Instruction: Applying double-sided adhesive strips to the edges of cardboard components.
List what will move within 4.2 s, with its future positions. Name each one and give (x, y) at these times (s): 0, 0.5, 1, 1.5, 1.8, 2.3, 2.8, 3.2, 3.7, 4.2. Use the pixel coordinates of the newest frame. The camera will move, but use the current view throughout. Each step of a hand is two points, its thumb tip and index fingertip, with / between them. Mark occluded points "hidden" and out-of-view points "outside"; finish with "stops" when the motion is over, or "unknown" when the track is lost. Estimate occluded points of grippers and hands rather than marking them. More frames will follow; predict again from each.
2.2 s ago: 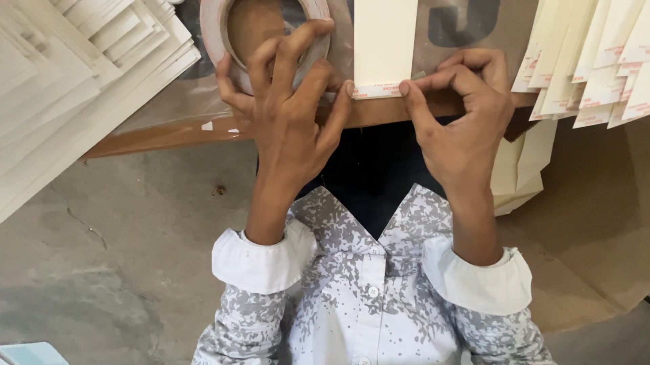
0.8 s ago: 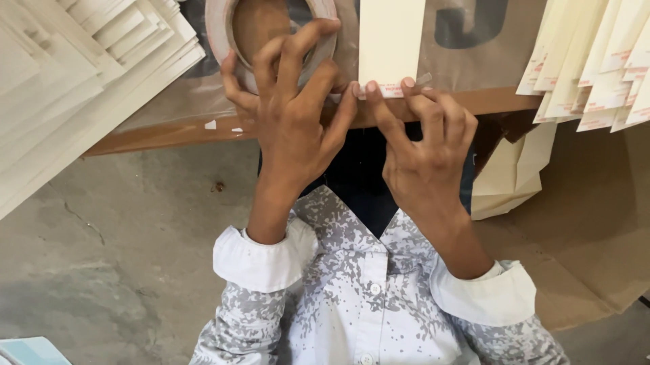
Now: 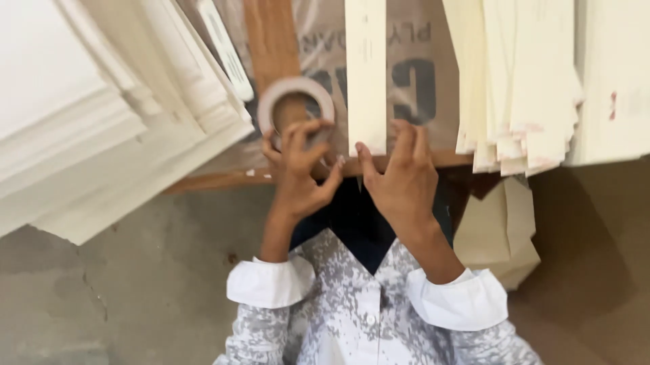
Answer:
cream cardboard strip: (367, 73) (375, 33) (391, 31) (397, 38) (425, 30) (554, 0) stops
cream cardboard strip: hidden hidden hidden hidden (395, 43) (395, 43) (364, 25) (362, 20) (364, 40) (364, 54)
left hand: (342, 162)/(332, 157) (343, 166)/(330, 167) (345, 163)/(332, 164) (344, 161)/(331, 163) (348, 163)/(335, 158) (358, 164)/(345, 138) (358, 159)/(343, 139) (356, 152)/(342, 135) stops
right hand: (360, 146)/(392, 123) (369, 138)/(401, 119) (396, 130)/(411, 111) (425, 125)/(433, 120) (468, 116)/(481, 100) (492, 128)/(504, 121) (368, 141)/(387, 109) (365, 149)/(388, 115) (374, 143)/(398, 112) (372, 147)/(386, 117)

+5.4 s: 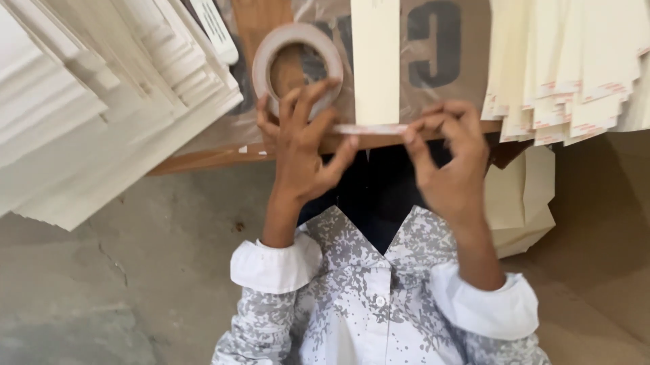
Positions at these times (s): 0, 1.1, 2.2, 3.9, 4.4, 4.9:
roll of double-sided tape: (298, 70) (294, 81) (290, 73) hidden hidden (332, 100)
cream cardboard strip: (377, 59) (378, 94) (373, 74) hidden hidden (377, 103)
left hand: (357, 141)/(340, 125) (351, 124)/(340, 123) (348, 126)/(335, 128) unknown
right hand: (409, 132)/(419, 129) (398, 126)/(406, 125) (389, 149)/(374, 124) unknown

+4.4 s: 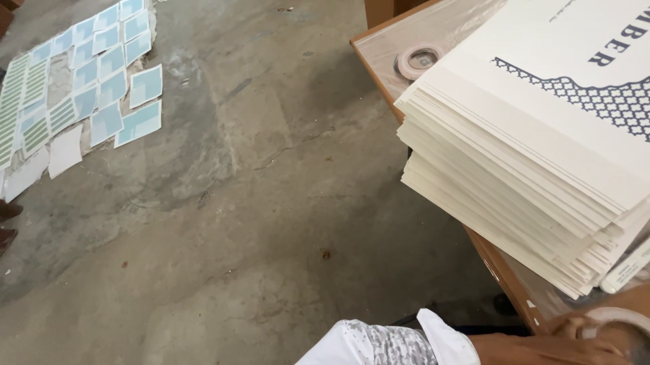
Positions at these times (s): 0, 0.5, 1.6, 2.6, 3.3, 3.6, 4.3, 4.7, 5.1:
roll of double-sided tape: hidden (641, 364) outside outside outside outside outside outside outside

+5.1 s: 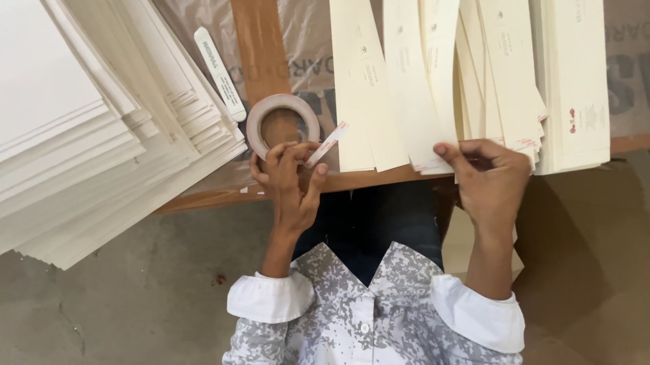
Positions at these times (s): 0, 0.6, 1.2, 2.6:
cream cardboard strip: (411, 79) (354, 99) (528, 58) (509, 65)
cream cardboard strip: (441, 61) (359, 43) (367, 99) (353, 86)
left hand: (324, 166)/(314, 154) (325, 162)/(314, 152) (351, 185)/(326, 151) (353, 192)/(335, 149)
right hand: (440, 145)/(449, 146) (403, 170)/(408, 146) (536, 131)/(531, 123) (360, 199)/(376, 129)

